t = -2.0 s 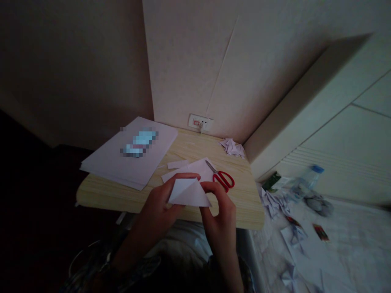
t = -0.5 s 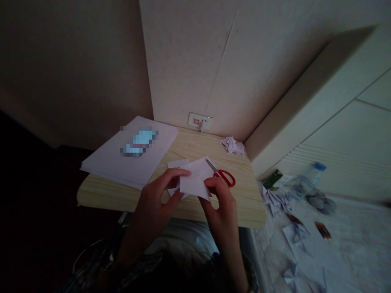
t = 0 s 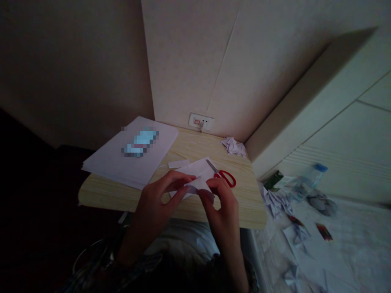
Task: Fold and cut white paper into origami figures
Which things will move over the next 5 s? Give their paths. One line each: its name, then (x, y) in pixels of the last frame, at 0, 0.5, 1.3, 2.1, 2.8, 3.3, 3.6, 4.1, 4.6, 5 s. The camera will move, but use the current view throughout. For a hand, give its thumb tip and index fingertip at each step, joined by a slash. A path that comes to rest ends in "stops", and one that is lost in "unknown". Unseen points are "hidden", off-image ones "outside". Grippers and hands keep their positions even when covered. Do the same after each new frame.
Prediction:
creased white origami paper: (198, 186) (201, 188) (193, 192) (191, 192) (193, 193) (192, 193) (192, 193) (191, 195) (192, 184) (191, 183)
left hand: (189, 185)/(191, 183) (198, 201)/(198, 187) (192, 187)/(193, 185) (187, 186)/(188, 185) (191, 190)/(193, 189) (190, 185)/(189, 186) (190, 187)/(187, 191) (189, 187)/(185, 191) (193, 191)/(184, 193) (192, 188)/(180, 192)
right hand: (201, 189)/(201, 192) (206, 193)/(203, 189) (203, 198)/(196, 190) (195, 193)/(193, 193) (198, 189)/(197, 191) (196, 191)/(196, 194) (196, 192)/(195, 198) (202, 191)/(200, 192) (199, 192)/(200, 196) (199, 191)/(197, 195)

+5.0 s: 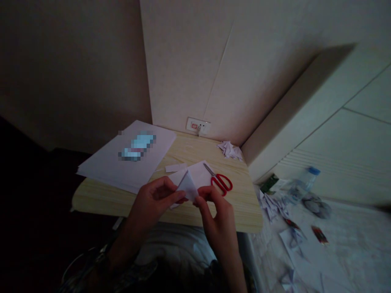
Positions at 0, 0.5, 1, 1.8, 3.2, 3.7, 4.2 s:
left hand: (189, 192)/(177, 197) (187, 193)/(181, 198) (187, 192)/(184, 198) (184, 193)/(179, 198) (179, 190)/(177, 191) (181, 193)/(181, 194) (186, 192)/(184, 191)
right hand: (196, 196)/(194, 199) (194, 198)/(195, 205) (193, 195)/(192, 203) (196, 195)/(194, 203) (189, 202)/(190, 208) (192, 199)/(189, 206) (199, 196)/(195, 205)

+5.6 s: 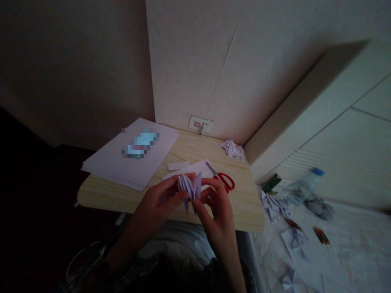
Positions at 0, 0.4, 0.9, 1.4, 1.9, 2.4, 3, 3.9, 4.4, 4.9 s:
creased white origami paper: (191, 187) (185, 185) (186, 186) (187, 194) (184, 199) (189, 200) (195, 190) (191, 186) (191, 187) (189, 189)
left hand: (192, 191)/(196, 180) (190, 189)/(193, 173) (192, 190)/(193, 186) (188, 189)/(183, 194) (182, 185)/(188, 188) (185, 185)/(189, 189) (183, 180)/(186, 184) (189, 184)/(189, 179) (190, 187)/(187, 175) (192, 197)/(186, 169)
right hand: (193, 200)/(199, 184) (192, 198)/(189, 187) (200, 191)/(198, 189) (200, 192)/(196, 204) (196, 194)/(193, 205) (194, 195)/(193, 206) (199, 192)/(199, 200) (202, 193)/(194, 191) (197, 197)/(195, 188) (197, 198)/(195, 191)

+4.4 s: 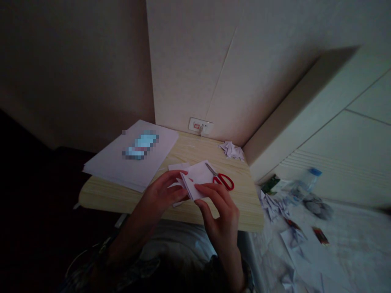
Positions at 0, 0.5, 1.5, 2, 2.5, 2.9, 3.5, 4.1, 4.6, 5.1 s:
creased white origami paper: (191, 187) (190, 189) (195, 197) (194, 195) (191, 200) (190, 199) (192, 196) (192, 197) (196, 198) (202, 202)
left hand: (191, 187)/(188, 176) (192, 196)/(187, 170) (191, 193)/(187, 177) (195, 198)/(186, 172) (195, 201)/(191, 186) (194, 198)/(187, 187) (191, 192)/(192, 182) (193, 190)/(191, 180) (184, 179)/(189, 178) (187, 193)/(185, 174)
right hand: (197, 196)/(195, 188) (198, 198)/(195, 191) (213, 199)/(195, 194) (207, 195)/(205, 183) (205, 196)/(205, 186) (203, 195)/(203, 188) (191, 199)/(200, 181) (195, 198)/(197, 185) (215, 192)/(209, 180) (222, 192)/(216, 183)

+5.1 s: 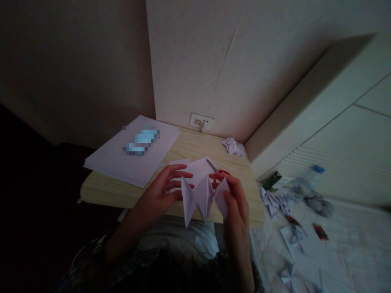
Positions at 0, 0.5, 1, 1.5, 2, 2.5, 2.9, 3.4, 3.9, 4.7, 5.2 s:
creased white origami paper: (203, 198) (199, 197) (194, 202) (195, 214) (192, 204) (192, 209) (192, 206) (196, 208) (195, 209) (196, 200) (189, 190)
left hand: (188, 189)/(186, 169) (193, 193)/(194, 177) (192, 190)/(190, 183) (193, 208)/(200, 191) (188, 193)/(188, 194) (190, 193)/(190, 195) (188, 190)/(188, 194) (185, 191)/(189, 185) (187, 193)/(186, 182) (195, 193)/(192, 183) (188, 180)/(182, 172)
right hand: (223, 188)/(217, 179) (217, 189)/(212, 179) (218, 188)/(217, 179) (217, 193)/(222, 178) (212, 189)/(204, 192) (223, 201)/(208, 184) (200, 200)/(197, 197) (207, 194)/(206, 199) (205, 191)/(204, 198) (208, 188)/(211, 180) (208, 192)/(202, 187)

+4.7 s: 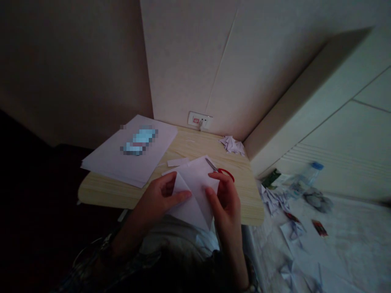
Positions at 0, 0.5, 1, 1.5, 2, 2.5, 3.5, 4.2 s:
creased white origami paper: (194, 199) (187, 189) (185, 189) (191, 195) (197, 189) (197, 195) (194, 199) (194, 201)
left hand: (193, 192)/(190, 182) (186, 179)/(180, 171) (181, 172)/(180, 166) (187, 173)/(189, 172) (192, 195)/(193, 167) (196, 185)/(193, 176) (192, 182)/(193, 186) (196, 189)/(192, 172)
right hand: (206, 186)/(209, 178) (206, 191)/(201, 185) (207, 199)/(197, 187) (200, 205)/(194, 204) (208, 191)/(210, 180) (209, 188)/(218, 179) (210, 186)/(208, 189) (214, 186)/(210, 191)

